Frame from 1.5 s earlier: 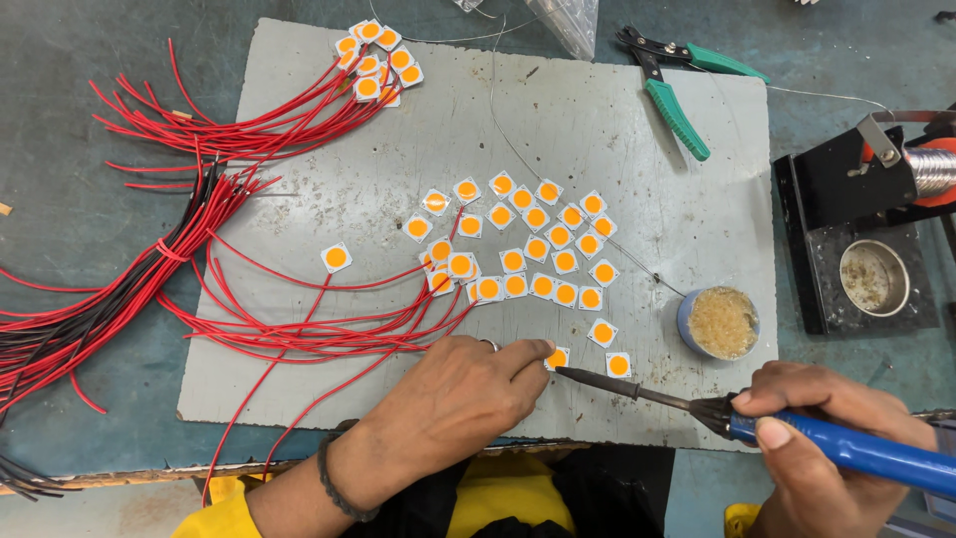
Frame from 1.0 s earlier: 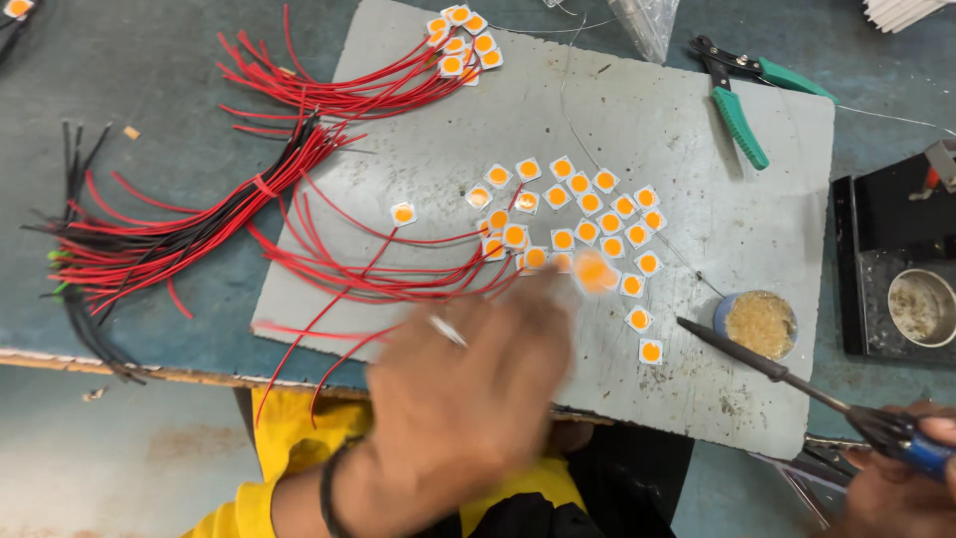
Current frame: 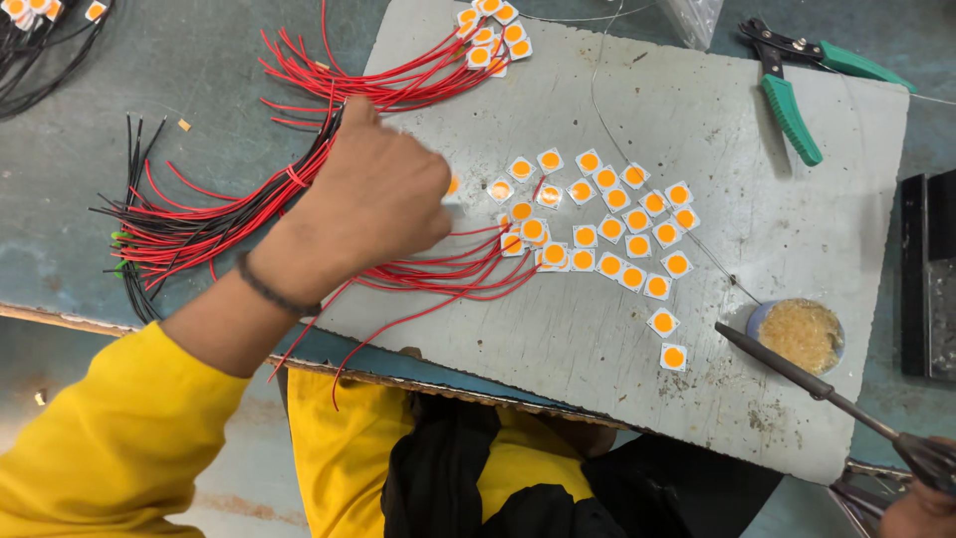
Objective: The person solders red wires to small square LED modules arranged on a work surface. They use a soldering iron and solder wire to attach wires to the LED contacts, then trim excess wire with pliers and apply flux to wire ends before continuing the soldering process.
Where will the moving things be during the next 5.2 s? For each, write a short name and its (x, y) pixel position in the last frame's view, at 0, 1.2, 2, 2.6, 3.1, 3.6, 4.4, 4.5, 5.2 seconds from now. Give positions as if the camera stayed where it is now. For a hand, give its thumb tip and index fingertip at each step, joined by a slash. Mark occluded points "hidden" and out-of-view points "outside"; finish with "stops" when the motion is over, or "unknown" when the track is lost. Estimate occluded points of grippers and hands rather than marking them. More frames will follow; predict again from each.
blue-handled soldering iron: (904, 445) (924, 471) (939, 467) (936, 466) outside outside outside outside outside
bunch of LED modules with red wires: (441, 271) (414, 121) (399, 62) (387, 71) stops
group of loose square LED modules: (623, 227) (623, 227) (623, 227) (623, 227) (623, 227) (635, 237) (627, 288) stops
strand of solder wire: (615, 143) (615, 143) (615, 143) (615, 143) (615, 143) (615, 143) (615, 143) (615, 143) (594, 176)
left hand: (428, 207)/(409, 200) (471, 114)/(462, 142) (536, 110)/(540, 36) outside (617, 192)/(603, 69) (623, 269)/(645, 184) (647, 200)/(669, 180) (668, 211)/(689, 189) (531, 181)/(576, 167)
right hand: outside/(954, 444) outside outside outside outside outside outside outside outside

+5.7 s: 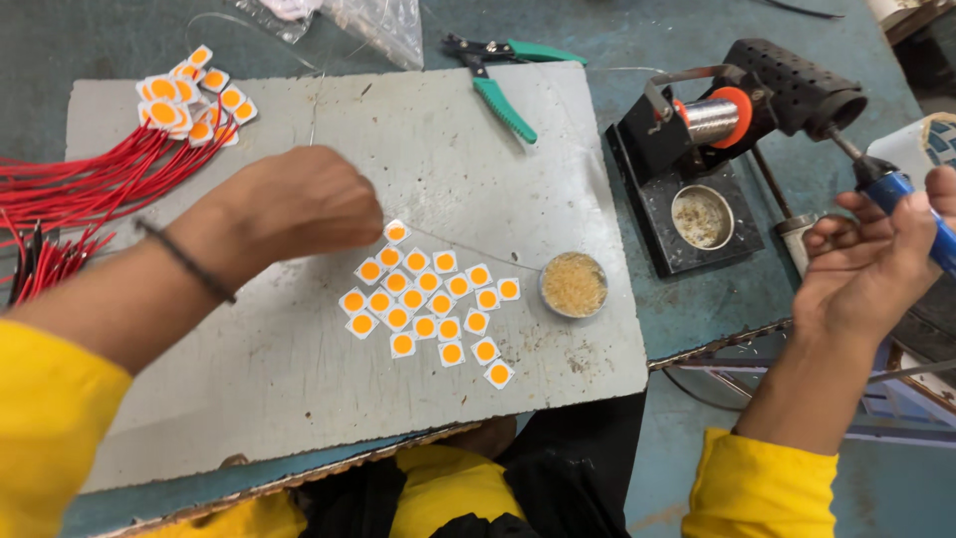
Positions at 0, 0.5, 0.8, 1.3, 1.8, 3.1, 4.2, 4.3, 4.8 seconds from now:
strand of solder wire: (385, 224) (435, 232) (501, 246) (566, 175) (385, 113) (352, 174) stops
tied bundle of red and black wires: (42, 266) (42, 266) (42, 266) (42, 266) (42, 266) (328, 488) (334, 486) (336, 486) (318, 501)
left hand: (344, 213)/(325, 221) (412, 179)/(407, 178) (473, 239)/(464, 245) (542, 162)/(534, 167) (309, 105)/(342, 79) (312, 524)/(333, 489) (330, 525)/(333, 473) (330, 524)/(336, 471) (335, 511)/(337, 462)
right hand: (910, 215)/(915, 188) (794, 291)/(813, 257) (728, 298)/(758, 250) (726, 314)/(757, 266) (765, 317)/(746, 288) (356, 502)/(352, 472) (336, 514)/(332, 491) (339, 508)/(337, 494) (331, 501)/(317, 492)

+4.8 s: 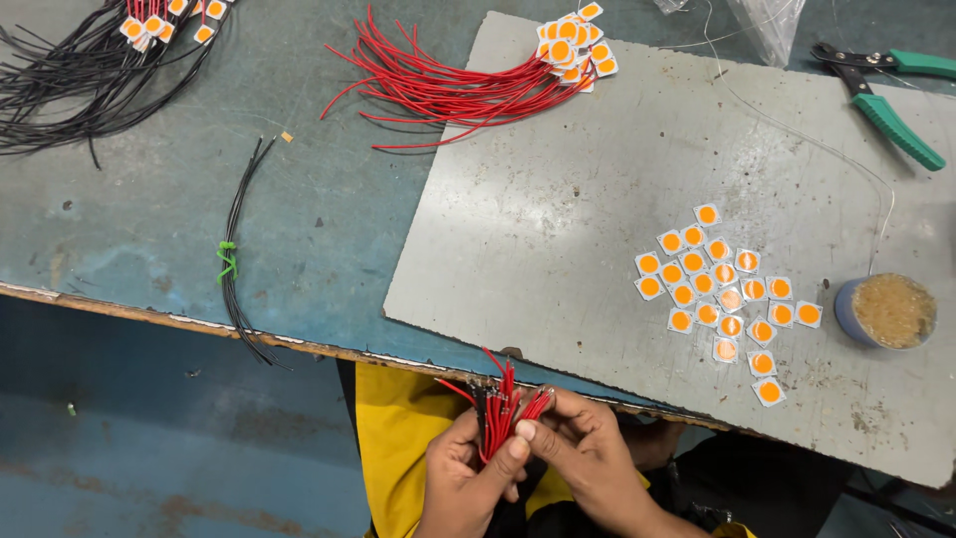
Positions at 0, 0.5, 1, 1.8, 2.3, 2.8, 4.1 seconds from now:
tied bundle of red and black wires: (497, 423) (482, 421) (476, 420) (474, 404) (507, 435) (491, 443) (535, 476)
small bunch of red wires: (533, 408) (530, 409) (532, 410) (546, 409) (590, 406) (757, 426) (659, 379)
left hand: (520, 438)/(522, 399) (501, 432)/(500, 408) (495, 432)/(493, 411) (497, 423)/(502, 404) (522, 452)/(526, 455) (505, 453)/(513, 431) (529, 505)/(534, 486)
right hand: (524, 428)/(509, 414) (523, 426)/(510, 418) (522, 423)/(511, 417) (555, 412)/(543, 406) (643, 382)/(631, 375) (821, 326)/(798, 296) (734, 346)/(732, 354)

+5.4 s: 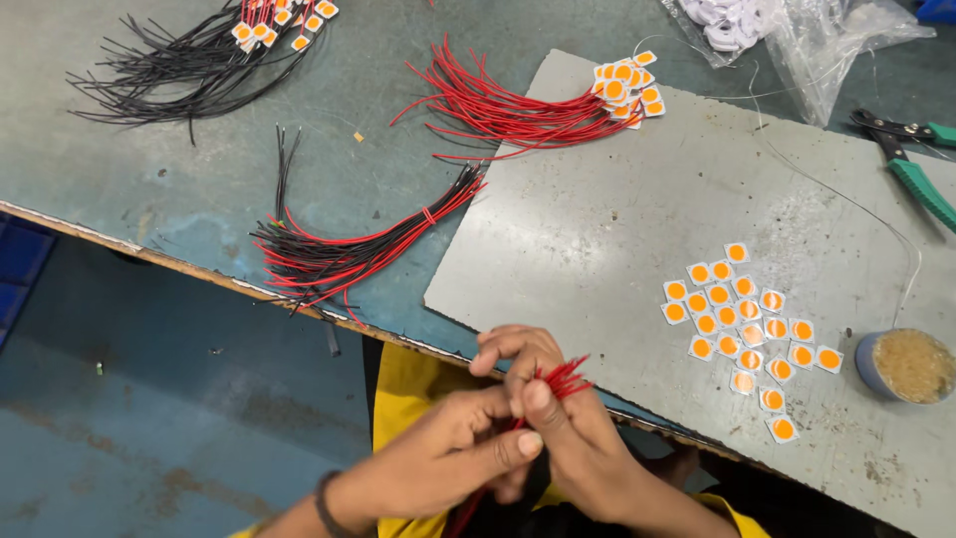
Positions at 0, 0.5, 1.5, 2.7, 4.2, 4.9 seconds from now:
small bunch of red wires: (535, 407) (567, 398) (593, 405) (589, 402) (589, 405) (574, 394)
left hand: (535, 440)/(539, 443) (551, 415)/(566, 421) (587, 424)/(587, 428) (592, 416)/(611, 410) (577, 402)/(598, 412) (558, 408)/(568, 405)
right hand: (539, 377)/(519, 405) (559, 417)/(559, 363) (602, 417)/(626, 353) (606, 414)/(606, 363) (608, 402)/(575, 389) (583, 387)/(557, 399)

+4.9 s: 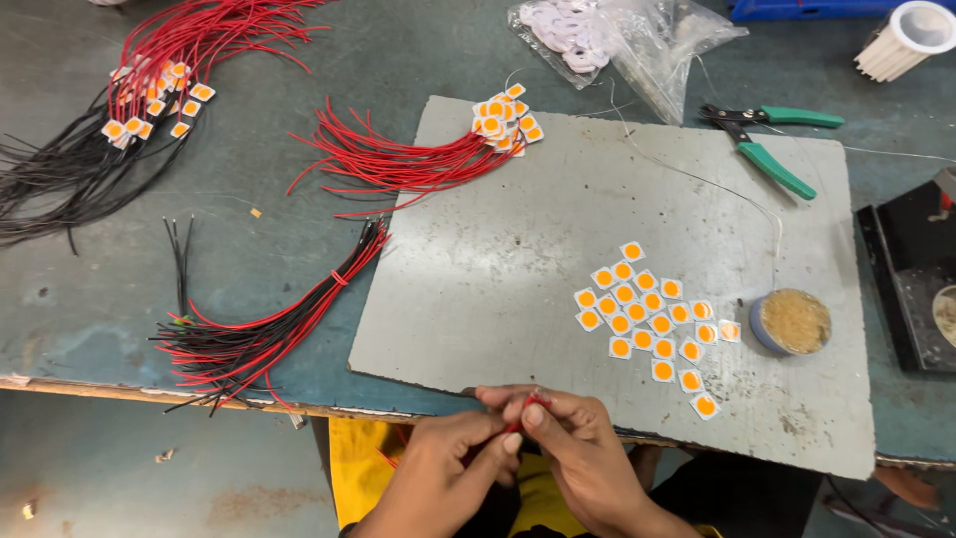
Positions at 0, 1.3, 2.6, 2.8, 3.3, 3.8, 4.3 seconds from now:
small bunch of red wires: (520, 418) (530, 419) (508, 419) (497, 431) (496, 441) (515, 418) (503, 460)
green-handled pliers: (756, 134) (756, 134) (756, 134) (756, 134) (765, 140) (855, 76) (603, 477)
left hand: (508, 436)/(519, 430) (543, 431)/(554, 419) (538, 424)/(543, 413) (532, 437)/(531, 431) (531, 445)/(528, 446) (554, 430)/(549, 431) (552, 443)/(557, 441)
right hand: (525, 410)/(504, 429) (560, 416)/(570, 420) (558, 415)/(561, 419) (670, 322)/(663, 305) (750, 198)/(757, 89) (842, 154)/(862, 38) outside/(581, 447)

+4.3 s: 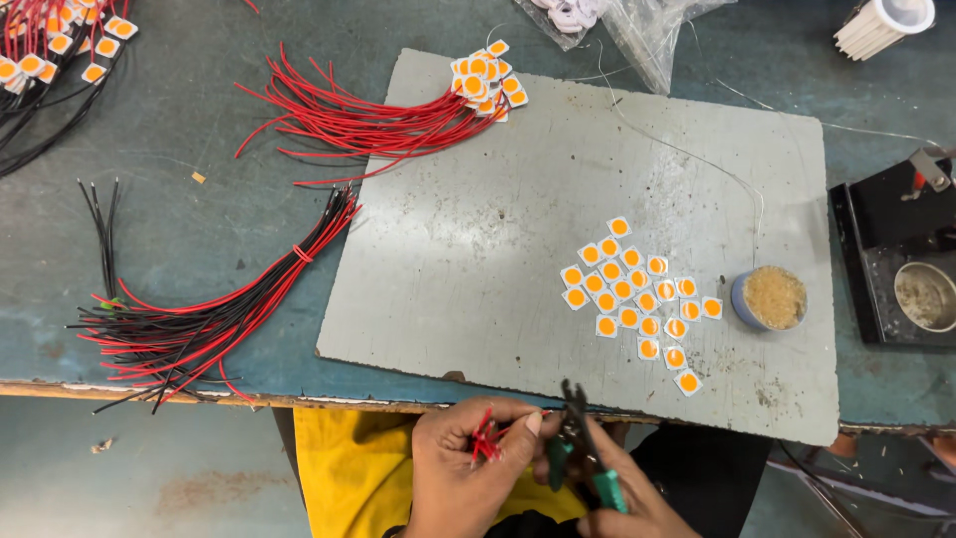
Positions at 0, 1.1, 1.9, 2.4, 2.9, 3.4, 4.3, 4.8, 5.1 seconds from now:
small bunch of red wires: (484, 442) (498, 446) (498, 449) (490, 463) (503, 440) (511, 443) (523, 466) stops
green-handled pliers: (583, 453) (567, 473) (567, 476) (579, 528) (634, 484) (577, 497) (580, 516) stops
left hand: (534, 423)/(539, 420) (534, 420)/(539, 421) (534, 423)/(533, 421) (551, 469)/(520, 498) (558, 455)/(526, 482) (546, 444)/(552, 459) (540, 472)/(534, 474) (542, 481)/(532, 473) (542, 475)/(520, 477)
right hand: (595, 526)/(557, 423) (574, 529)/(536, 424) (569, 518)/(533, 454) (610, 504)/(538, 497) outside/(592, 462) outside/(550, 445) outside/(537, 474) outside/(536, 486) outside/(532, 484)

